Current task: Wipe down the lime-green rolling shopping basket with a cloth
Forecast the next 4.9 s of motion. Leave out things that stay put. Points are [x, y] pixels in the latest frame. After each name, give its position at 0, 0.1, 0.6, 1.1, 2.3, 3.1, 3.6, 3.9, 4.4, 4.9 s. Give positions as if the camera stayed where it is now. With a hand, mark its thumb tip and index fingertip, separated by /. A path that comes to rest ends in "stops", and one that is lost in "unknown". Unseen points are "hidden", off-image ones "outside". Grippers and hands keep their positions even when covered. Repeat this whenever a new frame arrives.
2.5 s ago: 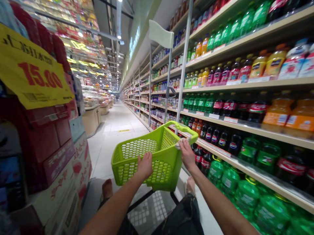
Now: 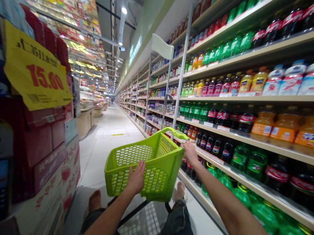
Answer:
lime-green rolling shopping basket: [146, 167] [146, 167] [150, 167] [151, 167] [155, 171] [159, 167] [157, 168] [157, 168] [156, 170] [156, 170]
small whitish cleaning cloth: [184, 144] [170, 152] [162, 156] [156, 157] [148, 157] [149, 168] [142, 167] [121, 170] [126, 168] [130, 168]
left hand: [139, 182]/[145, 164] [138, 182]/[145, 164] [140, 182]/[145, 164] [141, 183]/[145, 165] [148, 158]/[149, 156] [147, 168]/[148, 164] [137, 168]/[141, 162] [120, 170]/[125, 162] [126, 168]/[129, 161] [127, 172]/[133, 164]
right hand: [183, 150]/[179, 146] [174, 157]/[168, 153] [164, 160]/[159, 156] [156, 164]/[152, 160] [154, 157]/[152, 152] [158, 164]/[157, 161] [158, 166]/[157, 162] [162, 164]/[160, 161] [160, 168]/[158, 163] [161, 169]/[158, 162]

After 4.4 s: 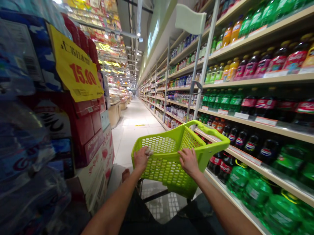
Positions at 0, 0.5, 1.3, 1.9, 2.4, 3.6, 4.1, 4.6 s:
small whitish cleaning cloth: [148, 153] [152, 153] [164, 153] [165, 153] [165, 152] [151, 151] [152, 152] [154, 153]
left hand: [148, 153]/[151, 147] [149, 156]/[154, 150] [160, 155]/[164, 150] [159, 156]/[163, 150] [160, 156]/[165, 149] [150, 154]/[154, 148] [150, 155]/[154, 148] [153, 155]/[157, 148]

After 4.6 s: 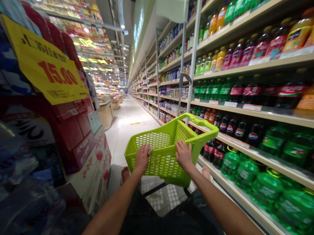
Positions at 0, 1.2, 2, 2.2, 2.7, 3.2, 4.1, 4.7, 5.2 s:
small whitish cleaning cloth: [149, 150] [167, 148] [163, 148] [164, 146] [182, 139] [204, 129] [204, 130] [209, 128] [188, 136]
left hand: [148, 152]/[151, 145] [162, 151]/[166, 144] [163, 150]/[166, 142] [165, 152]/[167, 143] [157, 158]/[157, 147] stops
right hand: [177, 151]/[175, 143] [176, 152]/[174, 144] [175, 152]/[173, 142] [163, 151]/[161, 142] [181, 143]/[178, 140] [199, 137]/[194, 133] [203, 137]/[197, 131] [207, 135]/[201, 130] [191, 143]/[184, 137]

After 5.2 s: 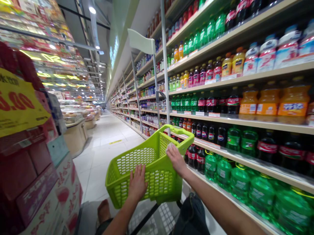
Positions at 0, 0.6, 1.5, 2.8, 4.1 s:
small whitish cleaning cloth: [170, 148] [161, 155] [154, 160] [165, 151] [169, 147]
left hand: [145, 180]/[144, 165] [145, 181]/[145, 165] [147, 181]/[147, 166] [148, 181]/[147, 166] [133, 184]/[133, 168]
right hand: [173, 155]/[166, 150] [164, 161]/[158, 157] [157, 167]/[151, 164] [166, 160]/[159, 156] [170, 159]/[162, 152]

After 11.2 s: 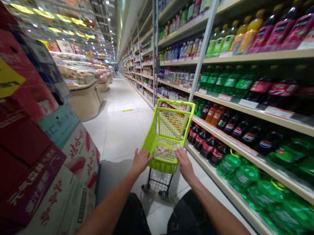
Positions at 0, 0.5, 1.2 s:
lime-green rolling shopping basket: [168, 138] [171, 135] [175, 134]
small whitish cleaning cloth: [177, 149] [184, 150] [178, 151]
left hand: [153, 155]/[150, 157] [156, 158]/[161, 153] [156, 159]/[164, 151]

